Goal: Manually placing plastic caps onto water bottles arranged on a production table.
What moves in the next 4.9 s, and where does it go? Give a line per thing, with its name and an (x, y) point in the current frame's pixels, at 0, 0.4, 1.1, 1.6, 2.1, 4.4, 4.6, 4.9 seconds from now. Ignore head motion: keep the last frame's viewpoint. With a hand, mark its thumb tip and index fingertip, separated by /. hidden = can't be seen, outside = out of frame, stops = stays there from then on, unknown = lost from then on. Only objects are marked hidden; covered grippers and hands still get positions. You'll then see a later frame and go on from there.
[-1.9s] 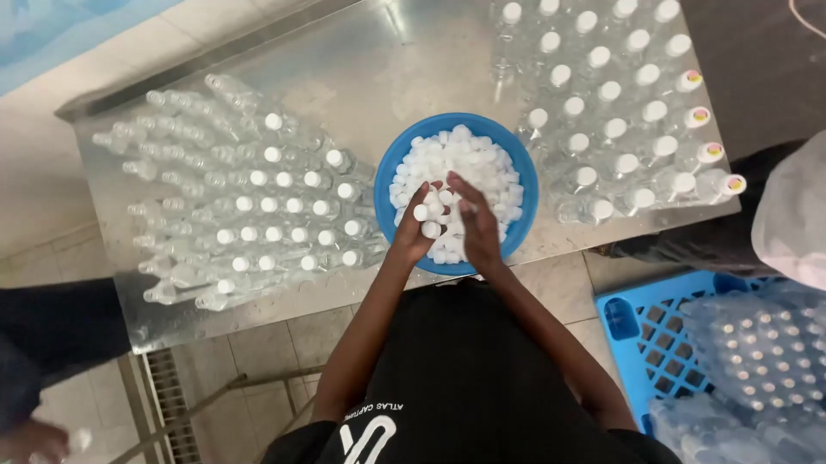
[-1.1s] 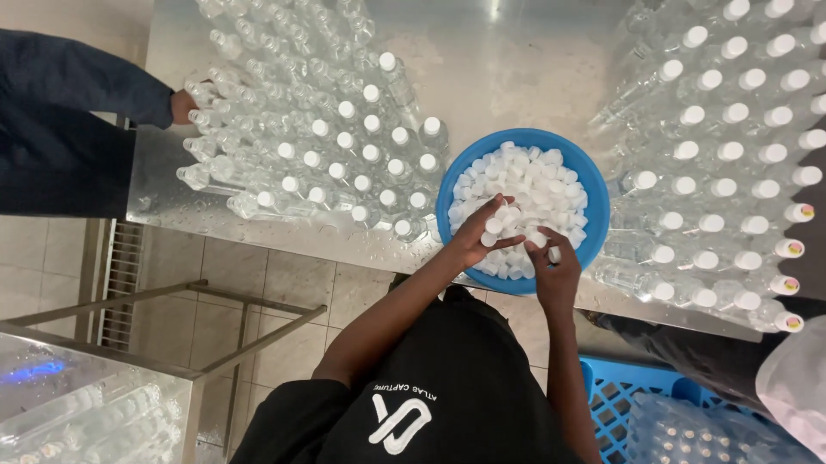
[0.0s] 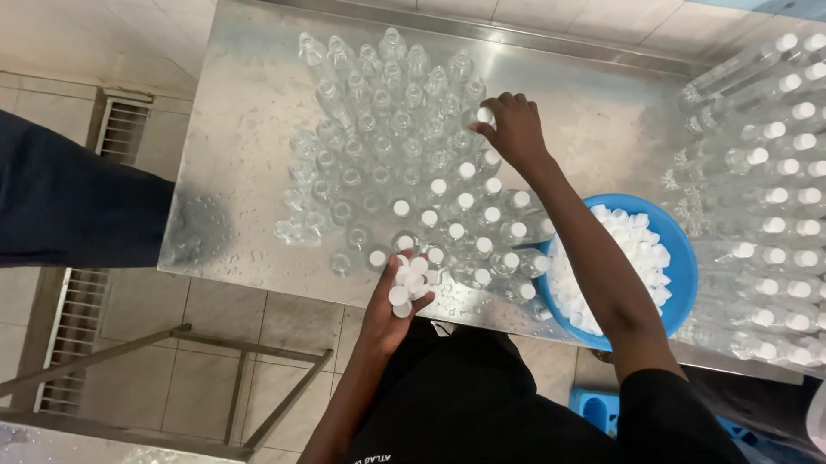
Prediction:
handful of white caps: (409, 284) (394, 275) (426, 240) (431, 240) (423, 234) (386, 297) (378, 296) (401, 265)
white bottle cap: hidden hidden hidden (431, 207) (465, 140) hidden hidden (457, 131)
left hand: (390, 256)/(411, 252) (369, 251)/(392, 248) (409, 212)/(431, 214) (413, 211)/(430, 213) (404, 210)/(423, 212) (352, 290)/(367, 269) (350, 282)/(364, 273) (373, 248)/(393, 237)
right hand: (475, 127)/(484, 108) (473, 107)/(480, 107) (463, 143)/(468, 129) (430, 237)/(428, 224) (466, 150)/(465, 134) unknown

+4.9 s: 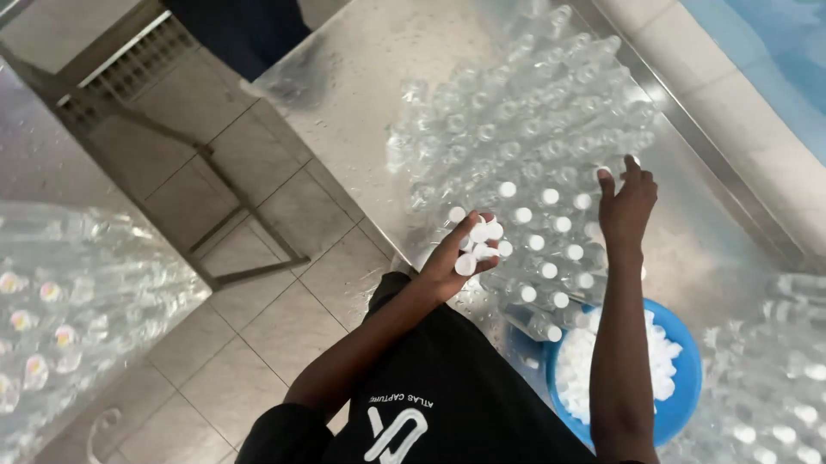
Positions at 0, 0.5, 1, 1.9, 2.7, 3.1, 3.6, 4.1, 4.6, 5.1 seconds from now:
handful of white caps: (478, 245) (510, 240) (499, 228) (497, 229) (456, 234) (458, 231) (472, 233) (495, 254) (457, 241) (435, 224)
white bottle cap: hidden (534, 222) (574, 175) (577, 174) (546, 175) (546, 172) (541, 176) (574, 170) stops
left hand: (469, 214)/(486, 217) (523, 208)/(527, 221) (509, 197)/(514, 212) (505, 195)/(512, 209) (459, 205)/(467, 210) (458, 200)/(468, 206) (470, 201)/(486, 207) (509, 207)/(523, 232) (467, 199)/(476, 218) (441, 185)/(449, 199)
right hand: (596, 169)/(617, 157) (522, 232)/(538, 223) (569, 177)/(582, 179) (569, 178)/(580, 166) (532, 183)/(544, 167) (546, 168)/(547, 166) (539, 171)/(539, 164) (516, 225)/(503, 214) (488, 174)/(499, 156) (489, 162)/(487, 161)

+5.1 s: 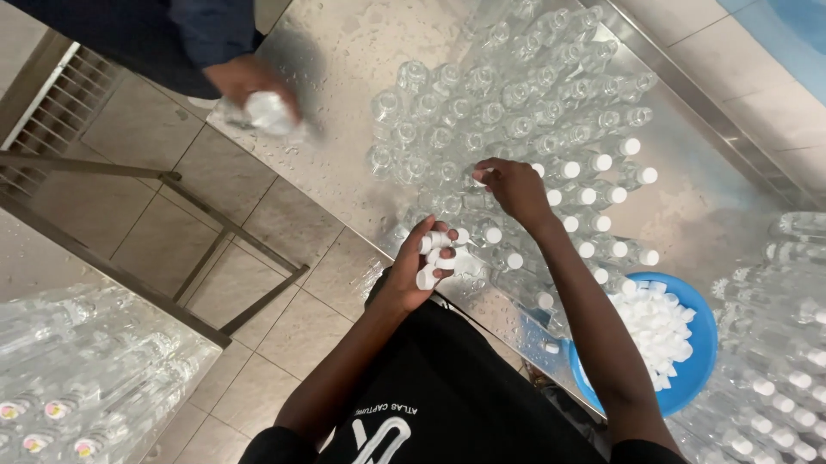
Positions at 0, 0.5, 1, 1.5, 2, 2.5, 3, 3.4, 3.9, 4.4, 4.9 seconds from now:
handful of white caps: (435, 258) (442, 259) (465, 284) (496, 341) (479, 351) (391, 278) (383, 250) (384, 246) (372, 239) (395, 254) (398, 244)
white bottle cap: hidden hidden hidden hidden (492, 317) (453, 195) (458, 193) (450, 199) stops
left hand: (433, 216)/(444, 228) (444, 225)/(458, 222) (473, 253)/(489, 245) (505, 308)/(524, 299) (492, 307)/(508, 302) (396, 244)/(413, 243) (390, 218)/(404, 220) (388, 210)/(401, 212) (377, 206)/(385, 207) (412, 217)/(416, 204) (415, 212)/(420, 203)
right hand: (478, 173)/(475, 170) (491, 172)/(492, 157) (714, 308)/(577, 257) (556, 366)/(553, 325) (493, 347)/(493, 321) (443, 208)/(450, 190) (443, 195)/(445, 191) (421, 220)/(440, 202) (415, 232)/(424, 209) (422, 220)/(424, 207) (422, 216)/(422, 200)

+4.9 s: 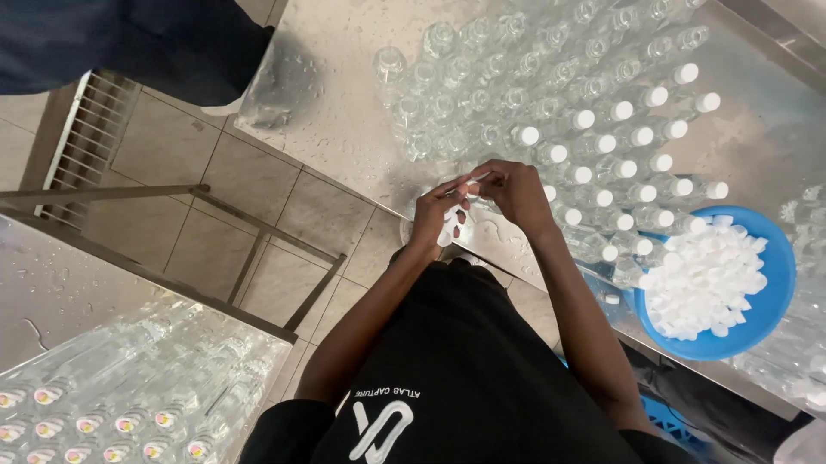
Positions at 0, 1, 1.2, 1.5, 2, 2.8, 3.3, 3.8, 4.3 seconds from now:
handful of white caps: (450, 226) (443, 240) (429, 236) (419, 232) (423, 224) (427, 226) (407, 231) (444, 242) (522, 242)
left hand: (464, 191)/(466, 181) (452, 203)/(466, 198) (441, 207)/(450, 194) (428, 200)/(437, 192) (427, 180)/(444, 191) (432, 186)/(443, 191) (400, 197)/(411, 210) (435, 202)/(444, 221) (506, 202)/(518, 214)
right hand: (472, 194)/(470, 177) (485, 163)/(492, 131) (487, 147)/(490, 124) (486, 135)/(484, 126) (488, 137)/(484, 126) (539, 121)/(546, 97) (546, 108)/(542, 99) (540, 135)/(550, 109) (536, 254)/(536, 227)

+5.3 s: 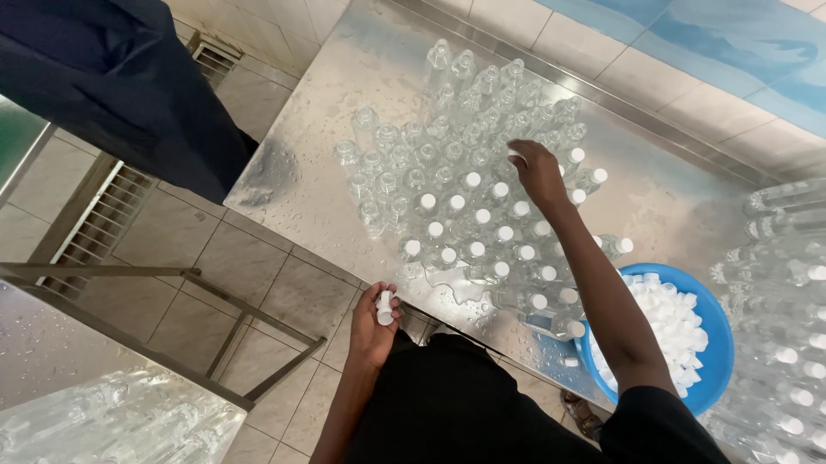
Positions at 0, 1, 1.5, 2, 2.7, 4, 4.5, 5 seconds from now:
handful of white caps: (385, 308) (388, 282) (420, 266) (448, 285) (392, 295) hidden hidden hidden
white bottle cap: hidden hidden hidden (482, 263) (535, 148) stops
white bottle cap: hidden hidden hidden hidden hidden (393, 271) (397, 204) (400, 202)
white bottle cap: hidden hidden hidden hidden hidden hidden (354, 272) (354, 212)
left hand: (378, 286)/(385, 286) (386, 263)/(391, 260) (418, 250)/(433, 240) (453, 263)/(461, 249) (397, 274)/(401, 266) (405, 266)/(393, 263) (364, 272)/(362, 259) (363, 212)/(360, 201)
right hand: (510, 157)/(507, 145) (507, 164)/(508, 159) (501, 175)/(504, 161) (482, 268)/(482, 251) (523, 145)/(529, 146) (396, 295)/(388, 262) (397, 214)/(393, 195) (395, 202)/(395, 200)

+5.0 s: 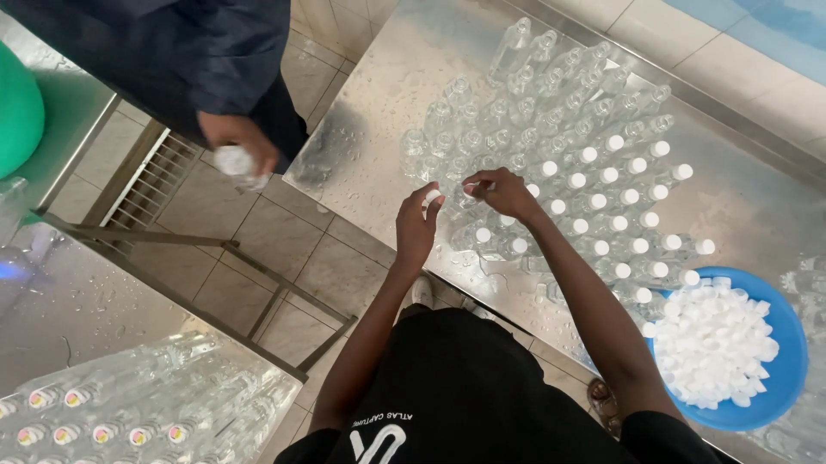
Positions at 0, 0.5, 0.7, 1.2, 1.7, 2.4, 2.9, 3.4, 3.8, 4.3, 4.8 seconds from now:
blue basin of white caps: (725, 348) (725, 348) (725, 348) (725, 348) (725, 348) (725, 348) (725, 348) (722, 346) (729, 371) outside outside
left hand: (442, 196)/(436, 185) (453, 189)/(446, 176) (450, 192)/(456, 185) (444, 191)/(450, 182) (574, 243)/(577, 227) (734, 323)/(694, 308) (731, 344)/(712, 318) (689, 364)/(688, 357) (693, 369)/(691, 373) (651, 369)/(648, 368) (639, 369)/(637, 365)
right hand: (466, 188)/(464, 185) (476, 191)/(477, 175) (511, 216)/(514, 199) (677, 315)/(678, 310) (749, 366)/(784, 363) (703, 345)/(748, 334) (740, 369)/(766, 360) (736, 402)/(721, 406) (763, 450)/(752, 438) outside outside

